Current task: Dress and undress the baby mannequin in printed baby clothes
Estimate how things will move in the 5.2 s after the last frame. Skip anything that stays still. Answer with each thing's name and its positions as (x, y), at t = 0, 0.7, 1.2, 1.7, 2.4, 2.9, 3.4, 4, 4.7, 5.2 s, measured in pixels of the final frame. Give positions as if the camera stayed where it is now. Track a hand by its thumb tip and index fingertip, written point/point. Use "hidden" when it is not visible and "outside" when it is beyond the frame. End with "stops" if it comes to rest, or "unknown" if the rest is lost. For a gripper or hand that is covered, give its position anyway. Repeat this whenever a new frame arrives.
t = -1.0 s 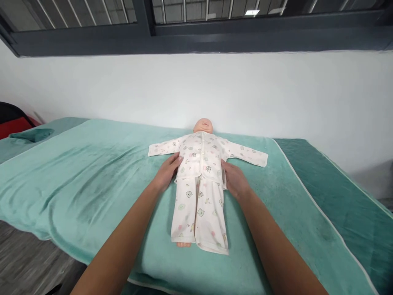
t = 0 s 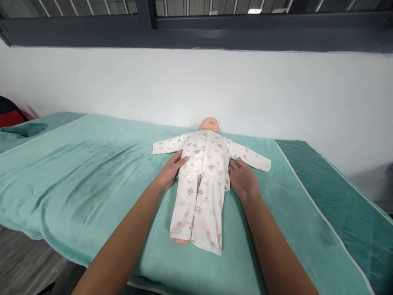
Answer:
white baby romper with teal prints: hidden hidden hidden hidden outside outside (28, 252) (199, 236) (297, 236) (275, 203)
left hand: (189, 157)/(190, 148) (184, 160)/(187, 154) (175, 158)/(175, 150) (169, 160)/(161, 151) (39, 268)/(33, 256) unknown
right hand: (237, 157)/(232, 157) (272, 168)/(280, 163) (254, 165)/(264, 158) (262, 167)/(270, 160) (243, 178)/(242, 176) (244, 189)/(244, 188) (134, 294)/(145, 229) (196, 217)/(191, 190) (278, 201)/(282, 189) (251, 164)/(257, 153)

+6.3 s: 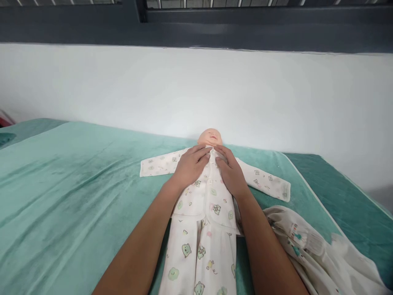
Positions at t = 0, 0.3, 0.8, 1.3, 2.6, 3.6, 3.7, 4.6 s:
left hand: (208, 153)/(215, 149) (208, 154)/(216, 148) (208, 154)/(214, 149) (208, 155)/(215, 153) (204, 165)/(212, 160) (200, 169)/(213, 170) (200, 169)/(213, 170) (205, 177)/(208, 181)
right hand: (218, 157)/(215, 147) (219, 159)/(213, 145) (219, 160)/(211, 146) (219, 160)/(213, 145) (217, 173)/(211, 167) (216, 173)/(216, 165) (216, 174)/(216, 167) (217, 171)/(213, 182)

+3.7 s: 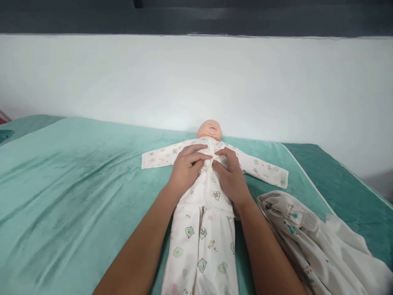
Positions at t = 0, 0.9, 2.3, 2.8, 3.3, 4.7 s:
printed baby shirt: (207, 174) (207, 175) (206, 176) (207, 176) (206, 176) (197, 178)
left hand: (200, 159)/(213, 159) (206, 165)/(209, 169) (208, 170)/(205, 174) (207, 171)/(205, 174) (209, 168)/(211, 172) (196, 159)/(195, 161)
right hand: (217, 162)/(217, 156) (217, 159)/(214, 170) (211, 165)/(210, 175) (210, 168)/(209, 177) (211, 165)/(211, 175) (231, 161)/(228, 152)

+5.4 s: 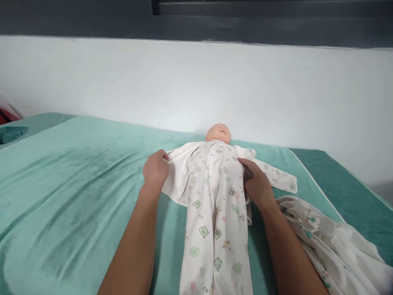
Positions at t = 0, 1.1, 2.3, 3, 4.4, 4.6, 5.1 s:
baby mannequin: (217, 187) (217, 187) (217, 185) (229, 187) (223, 192) (225, 193) (220, 189)
printed baby shirt: (178, 174) (181, 178) (181, 184) (188, 181) (255, 188) (256, 188) (253, 184)
left hand: (163, 165)/(168, 160) (181, 149)/(189, 148) (185, 159)/(185, 149) (178, 158)/(180, 150) (254, 165)/(250, 166) (253, 167)/(251, 167) (243, 160)/(244, 156)
right hand: (249, 183)/(237, 160) (250, 157)/(240, 154) (188, 158)/(187, 157) (199, 149)/(197, 148) (258, 160)/(254, 158) (257, 160)/(254, 158) (263, 162)/(257, 157)

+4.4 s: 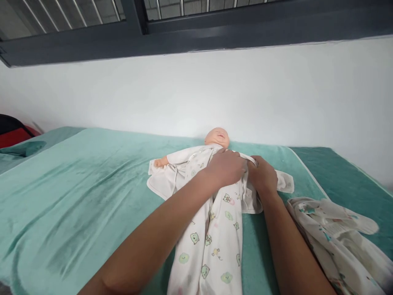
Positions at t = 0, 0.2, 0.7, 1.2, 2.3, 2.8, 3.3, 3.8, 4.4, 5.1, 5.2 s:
baby mannequin: (215, 195) (220, 196) (215, 192) (192, 189) (196, 188) stops
printed baby shirt: (250, 190) (251, 190) (248, 186) (241, 186) (245, 186) stops
printed baby pants: (210, 234) (210, 234) (210, 234) (210, 234) (193, 224) (193, 241) (194, 256) (193, 261) (192, 264) (189, 271) (191, 267)
left hand: (242, 166)/(240, 167) (245, 168)/(244, 168) (235, 161)/(238, 157) (214, 150)/(220, 146) (200, 159)/(198, 159) (186, 171)/(176, 183) (172, 201)/(168, 205) (181, 238)/(174, 211) (176, 238)/(173, 218) outside/(174, 253) outside/(178, 263)
right hand: (251, 161)/(248, 159) (250, 161)/(248, 159) (257, 163)/(251, 158) (259, 160)/(261, 153) unknown

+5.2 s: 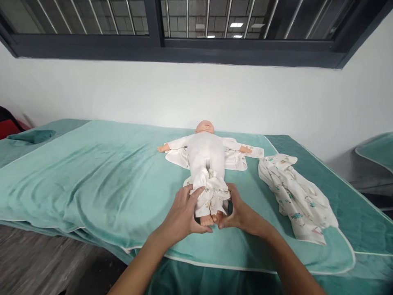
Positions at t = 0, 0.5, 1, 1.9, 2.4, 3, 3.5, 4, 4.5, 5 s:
baby mannequin: (206, 157) (206, 157) (206, 157) (206, 157) (206, 157) (206, 157) (206, 157) (206, 157) (206, 152) (202, 143)
printed baby pants: (209, 193) (211, 198) (201, 227) hidden hidden hidden (174, 189) (173, 181) (170, 172) (170, 172)
left hand: (208, 230)/(203, 188) (203, 206)/(207, 193) (191, 226)/(198, 210) (186, 173)/(179, 156) (186, 149)/(158, 132) (175, 129)/(163, 142) (177, 193)/(175, 180) (182, 165)/(176, 155) (199, 154)/(199, 154) (192, 133)/(196, 139)
right hand: (217, 225)/(219, 186) (215, 207)/(222, 201) (216, 202)/(216, 200) (183, 163)/(197, 158) (198, 153)/(231, 158) (211, 161)/(230, 168) (207, 141)/(201, 145) (201, 159)/(201, 162) (211, 128)/(221, 127) (199, 120)/(200, 127)

